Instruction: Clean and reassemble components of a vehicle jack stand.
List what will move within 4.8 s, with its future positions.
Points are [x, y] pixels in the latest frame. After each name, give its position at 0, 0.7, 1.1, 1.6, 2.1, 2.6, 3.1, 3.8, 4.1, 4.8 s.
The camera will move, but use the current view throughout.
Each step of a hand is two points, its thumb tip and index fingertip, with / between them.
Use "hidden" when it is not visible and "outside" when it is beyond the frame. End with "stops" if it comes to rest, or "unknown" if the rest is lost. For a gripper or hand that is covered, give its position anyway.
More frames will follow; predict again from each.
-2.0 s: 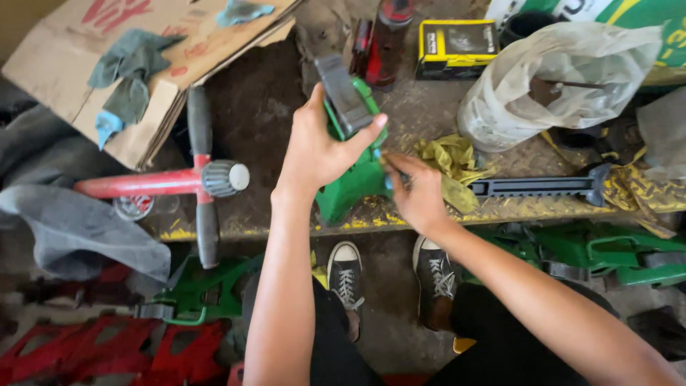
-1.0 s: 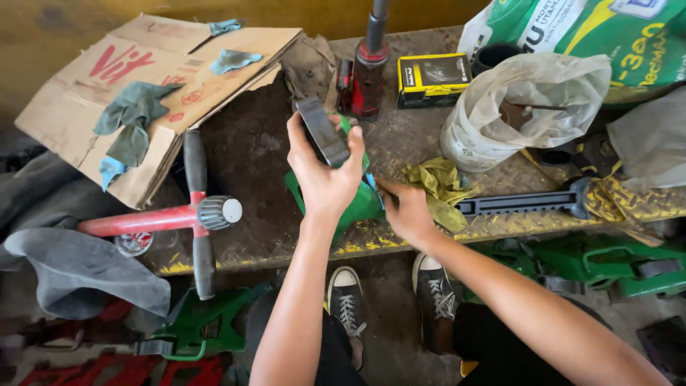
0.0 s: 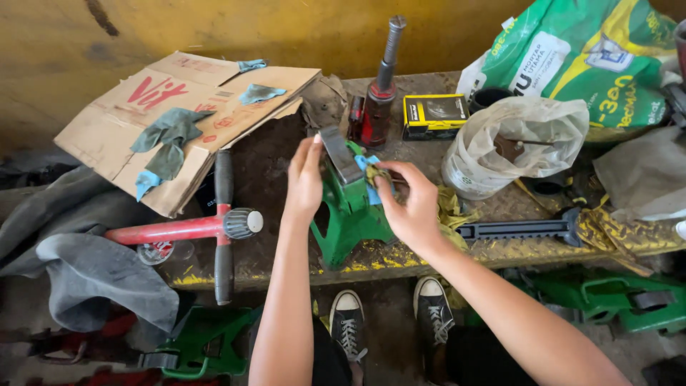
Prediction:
green jack stand base: [349, 218] [344, 223] [345, 223] [354, 219] [343, 213] [337, 214] [338, 214] [329, 217] [338, 216] [346, 212]
blue and yellow rag bunch: [372, 177] [370, 183] [370, 168] [371, 148] [369, 168] [369, 172] [369, 174] [373, 194] [375, 202] hidden
left hand: [314, 138]/[328, 143] [320, 150]/[331, 144] [319, 153]/[333, 147] [330, 191]/[321, 201] [332, 201]/[337, 216] [328, 203]/[337, 216] [327, 201]/[336, 214] [327, 199]/[337, 211] [325, 198]/[335, 214] [334, 193]/[342, 208]
right hand: [378, 179]/[380, 165] [377, 175]/[364, 176] [345, 148]/[338, 141] [378, 160]/[376, 159] [374, 168]/[364, 175] [363, 152]/[348, 160] [370, 173]/[361, 177] [371, 182]/[366, 164] [376, 174]/[363, 169] [371, 164]/[357, 167]

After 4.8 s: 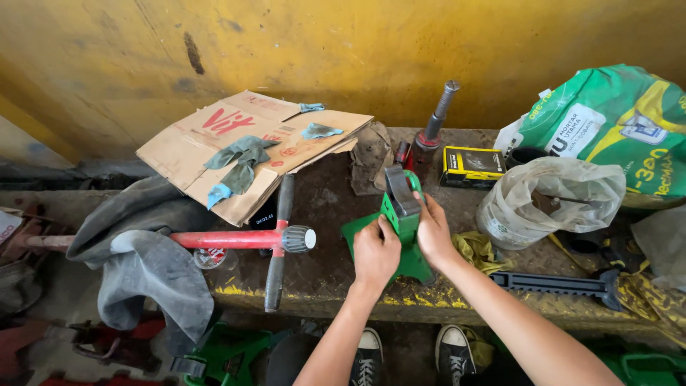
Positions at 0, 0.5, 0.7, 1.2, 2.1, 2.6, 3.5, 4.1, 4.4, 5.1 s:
green jack stand base: [401, 232] [402, 263] [405, 261] [398, 243] [411, 259] stops
black toothed ratchet bar: [401, 192] [411, 196] [415, 192] [432, 124] [433, 249] [422, 232] [408, 234] [441, 277] [461, 286] [397, 239]
blue and yellow rag bunch: hidden hidden hidden hidden [458, 229] [463, 229] [486, 222] [504, 227] [511, 217] [465, 220]
left hand: [384, 217]/[389, 232] [448, 208]/[403, 165] [445, 198]/[412, 164] [470, 110]/[436, 76] [393, 240]/[403, 187] [384, 229]/[380, 181] [325, 230]/[335, 190] [479, 336]/[415, 210] [485, 325]/[471, 283] [305, 214]/[342, 226]
right hand: [418, 196]/[404, 197] [433, 200]/[408, 201] [431, 201]/[411, 201] [423, 199]/[414, 209] [458, 219]/[447, 222] [474, 226]/[461, 227] [525, 200]/[475, 213] [515, 205]/[502, 231] [539, 193]/[521, 209] [457, 241]/[453, 229]

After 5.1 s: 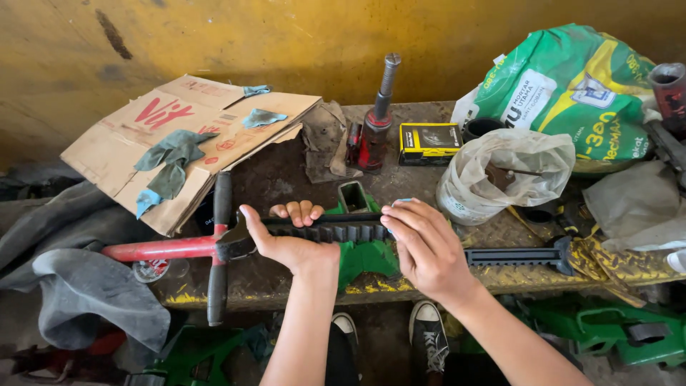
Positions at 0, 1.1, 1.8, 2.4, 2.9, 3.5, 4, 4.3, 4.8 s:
black toothed ratchet bar: [338, 228] [326, 237] [322, 229] stops
blue and yellow rag bunch: [399, 206] [399, 245] [397, 239] [405, 235] [376, 237] [376, 235] [399, 244] [368, 246] [377, 238]
left hand: [236, 210]/[279, 220] [233, 238]/[274, 211] [230, 223]/[266, 216] [250, 218]/[275, 208] stops
right hand: [393, 229]/[387, 217] [416, 248]/[390, 224] [378, 256]/[382, 222] [392, 245]/[389, 231] [372, 244]/[367, 231] [376, 263]/[369, 257] [386, 244]/[402, 236] [360, 255]/[358, 243] [370, 240]/[383, 223]

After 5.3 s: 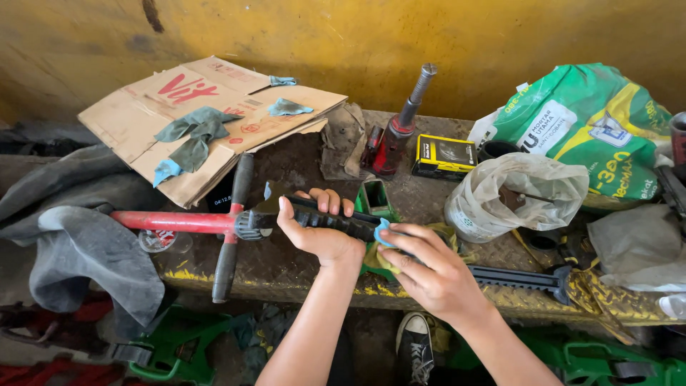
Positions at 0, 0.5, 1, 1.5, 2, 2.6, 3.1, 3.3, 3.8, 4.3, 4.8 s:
black toothed ratchet bar: [352, 224] [350, 225] [350, 224] [358, 223] [357, 222] [354, 211] [349, 210] [348, 211] [346, 210] [330, 204] [319, 190]
blue and yellow rag bunch: [383, 244] [380, 237] [379, 237] [377, 240] [395, 224] [388, 220] [368, 226] [363, 226] [358, 223] [342, 222] [333, 214]
left hand: [280, 202]/[305, 201] [280, 204]/[305, 203] [283, 204]/[308, 202] [294, 209]/[320, 199] [313, 206]/[333, 201] [292, 215]/[336, 192] [292, 208]/[337, 199] [289, 206]/[335, 196] [291, 208]/[336, 193] [297, 208]/[338, 186] [300, 205]/[333, 185]
right hand: [390, 267]/[380, 248] [380, 251]/[383, 241] [383, 246]/[382, 231] [383, 266]/[374, 251] [404, 234]/[401, 212] [388, 226]/[394, 213] [374, 238]/[375, 224] [368, 235]/[369, 223] [360, 241]/[360, 224] [344, 236]/[343, 218] [331, 227]/[332, 215]

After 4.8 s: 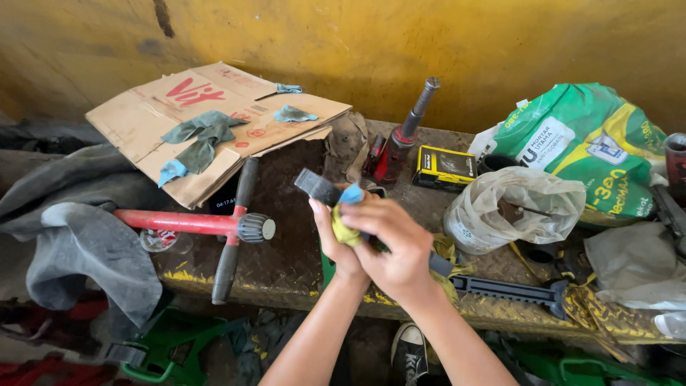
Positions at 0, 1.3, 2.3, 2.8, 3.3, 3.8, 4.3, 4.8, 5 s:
black toothed ratchet bar: [330, 195] [334, 184] [356, 227] [361, 229] [397, 232] [434, 270] [433, 274] [429, 246] [431, 280]
blue and yellow rag bunch: [346, 217] [358, 210] [446, 272] [409, 248] [418, 238] [448, 223] [458, 219] [410, 257] [426, 239]
left hand: [311, 208]/[344, 191] [316, 190]/[352, 170] [252, 215]/[324, 204] [268, 232]/[352, 194] [331, 237]/[440, 204] [382, 227]/[445, 211] [383, 226]/[442, 213] [383, 218]/[454, 191] [379, 217]/[453, 190]
right hand: [343, 230]/[346, 218] [361, 219]/[350, 172] [458, 283]/[445, 265] [421, 264]/[412, 247] [421, 251]/[428, 244] [455, 223]/[461, 216] [459, 221]/[467, 209] [414, 263]/[413, 252] [431, 240]/[437, 233]

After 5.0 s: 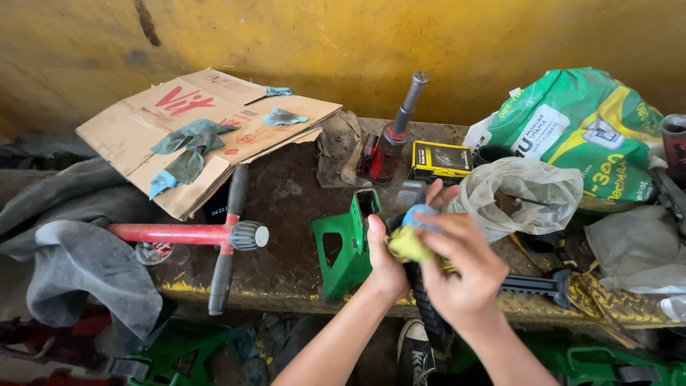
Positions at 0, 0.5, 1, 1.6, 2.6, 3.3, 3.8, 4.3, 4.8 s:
black toothed ratchet bar: [420, 277] [414, 270] [432, 247] [426, 248] [408, 243] [387, 238] [383, 230] [376, 237] [369, 244]
blue and yellow rag bunch: [412, 236] [424, 232] [435, 208] [423, 219] [423, 239] [397, 239] [407, 243] [386, 261] [388, 238]
left hand: [364, 215]/[440, 182] [361, 228]/[429, 183] [462, 270]/[447, 219] [460, 260]/[441, 227] [397, 280]/[433, 202] [347, 238]/[397, 206] [359, 264]/[417, 200] [374, 249]/[414, 193] [313, 288]/[361, 183]
right hand: [417, 236]/[422, 229] [420, 234]/[427, 217] [456, 230]/[434, 197] [463, 264]/[424, 227] [435, 268]/[418, 190] [401, 269]/[402, 236] [409, 250]/[409, 235] [394, 270]/[390, 258] [400, 251]/[390, 234]

